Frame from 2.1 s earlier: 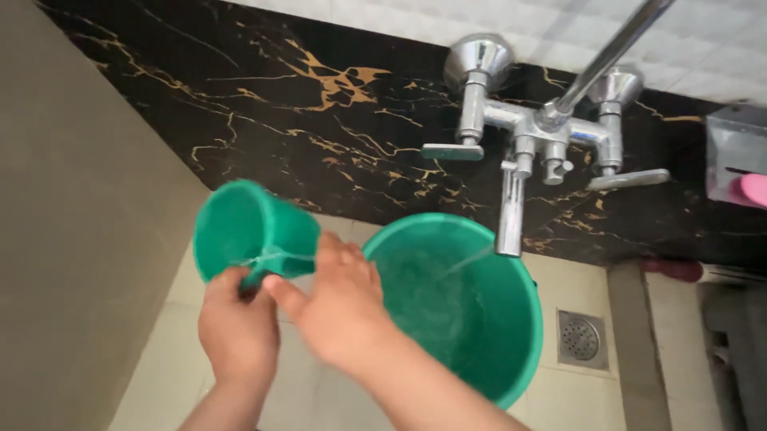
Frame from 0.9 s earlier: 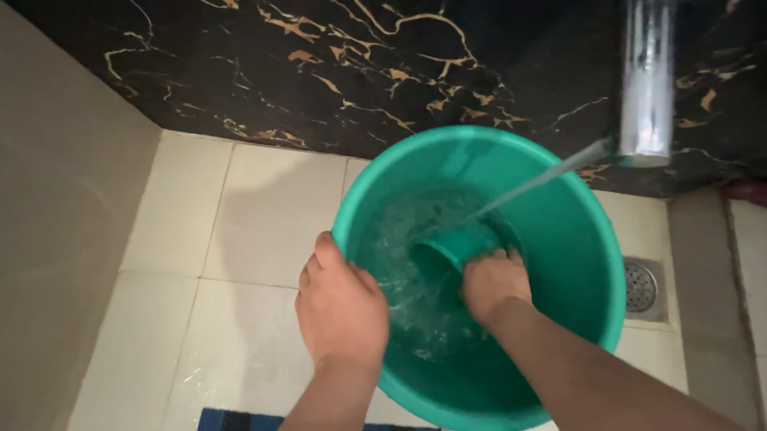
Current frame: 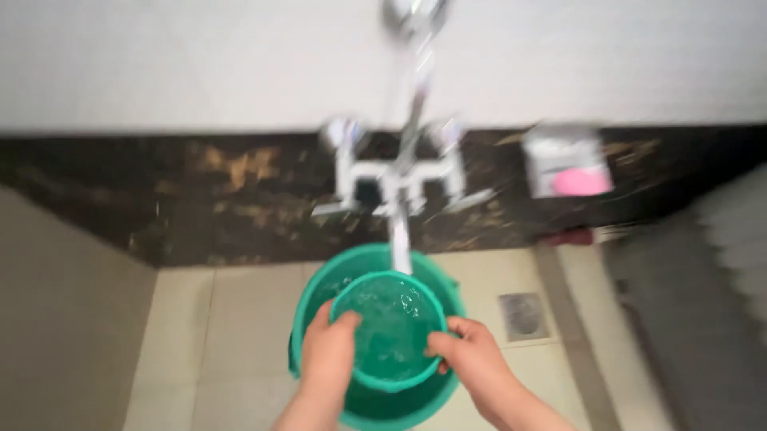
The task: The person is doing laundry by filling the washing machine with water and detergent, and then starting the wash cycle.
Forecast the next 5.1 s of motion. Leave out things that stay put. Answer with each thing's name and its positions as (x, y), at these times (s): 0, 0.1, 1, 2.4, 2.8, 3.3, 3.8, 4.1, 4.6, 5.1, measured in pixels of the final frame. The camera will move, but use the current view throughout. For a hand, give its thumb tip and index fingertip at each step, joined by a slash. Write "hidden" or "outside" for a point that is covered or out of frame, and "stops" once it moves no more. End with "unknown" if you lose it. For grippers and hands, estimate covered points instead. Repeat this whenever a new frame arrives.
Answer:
green plastic mug with handle: (388, 330) (412, 318) hidden hidden hidden hidden outside (497, 349) (406, 335) (398, 355)
large green plastic bucket: (378, 338) (378, 338) (378, 338) (378, 338) (378, 338) (378, 338) (378, 338) (378, 338) (400, 324) (399, 323)
left hand: (354, 307)/(346, 295) (369, 306)/(370, 284) unknown
right hand: (429, 344)/(426, 344) (463, 339)/(458, 341) unknown

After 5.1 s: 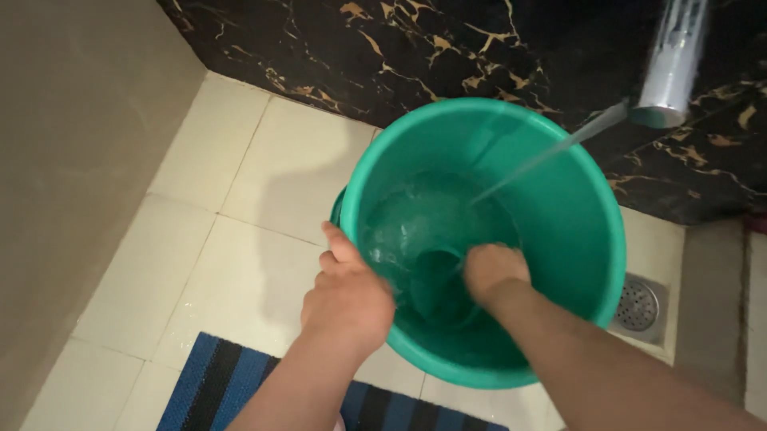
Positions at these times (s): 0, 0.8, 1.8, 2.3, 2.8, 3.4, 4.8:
green plastic mug with handle: (443, 285) (411, 262) hidden hidden hidden hidden hidden
large green plastic bucket: (482, 242) (478, 247) (466, 259) stops
left hand: (382, 279)/(318, 223) (378, 262)/(311, 222) unknown
right hand: (480, 265)/(480, 269) (444, 277)/(443, 279) unknown

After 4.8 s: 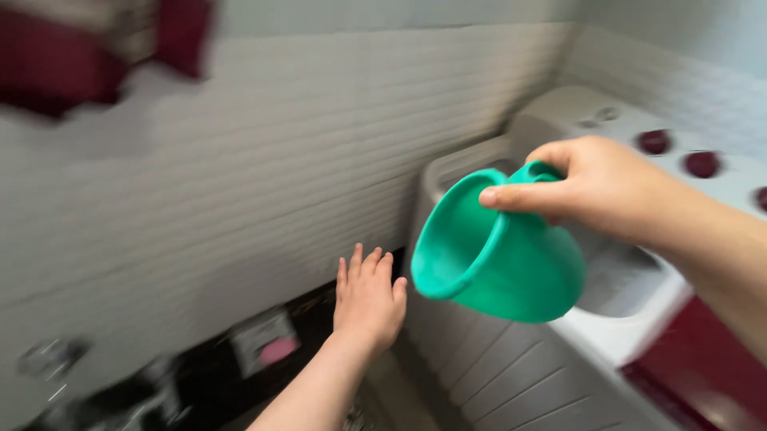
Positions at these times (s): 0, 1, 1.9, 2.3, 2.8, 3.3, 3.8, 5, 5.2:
green plastic mug with handle: (497, 249) outside outside outside outside outside (448, 315) (735, 199) (715, 189)
left hand: (401, 281)/(386, 252) outside outside outside outside outside (390, 283)/(391, 282) (479, 238)/(471, 214) (477, 239)/(471, 215)
right hand: (494, 203)/(523, 206) outside outside outside outside outside (565, 311)/(568, 343) outside outside

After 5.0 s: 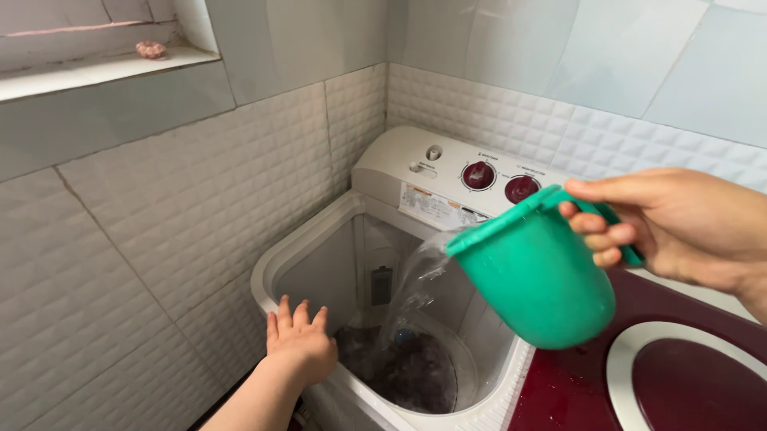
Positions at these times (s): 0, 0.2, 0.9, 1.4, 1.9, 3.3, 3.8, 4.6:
green plastic mug with handle: (537, 268) (515, 261) (604, 267) (617, 256) (326, 425) outside outside outside
left hand: (330, 342)/(321, 308) (328, 343)/(321, 310) (328, 346)/(323, 306) (331, 337)/(320, 304) outside/(213, 405) outside outside outside
right hand: (576, 186)/(578, 222) (548, 177)/(548, 209) (579, 158)/(603, 201) (520, 208)/(562, 216) (270, 383)/(325, 339) outside outside outside

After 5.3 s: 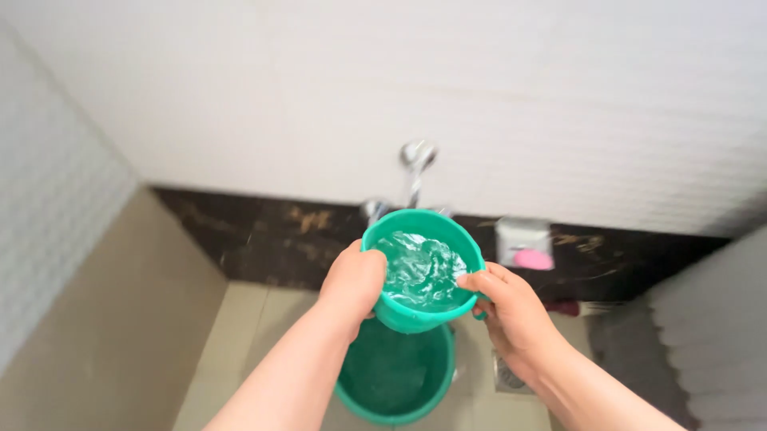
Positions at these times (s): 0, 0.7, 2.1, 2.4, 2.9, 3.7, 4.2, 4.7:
green plastic mug with handle: (422, 269) outside outside outside hidden outside (506, 208) (494, 230)
left hand: (376, 259)/(388, 244) outside outside outside outside outside (528, 253)/(481, 199) (384, 336)/(361, 309)
right hand: (463, 280)/(462, 280) outside unknown

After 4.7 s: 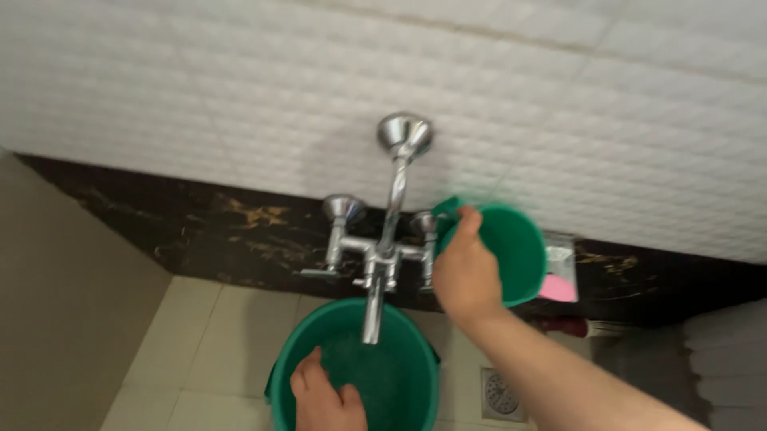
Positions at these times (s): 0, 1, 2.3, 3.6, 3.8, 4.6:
green plastic mug with handle: (501, 254) (477, 259) (477, 259) hidden hidden hidden
large green plastic bucket: (357, 374) (357, 391) outside outside outside outside
left hand: (341, 387)/(313, 345) (290, 423)/(270, 418) outside unknown
right hand: (453, 253)/(466, 210) (401, 339)/(418, 305) outside unknown

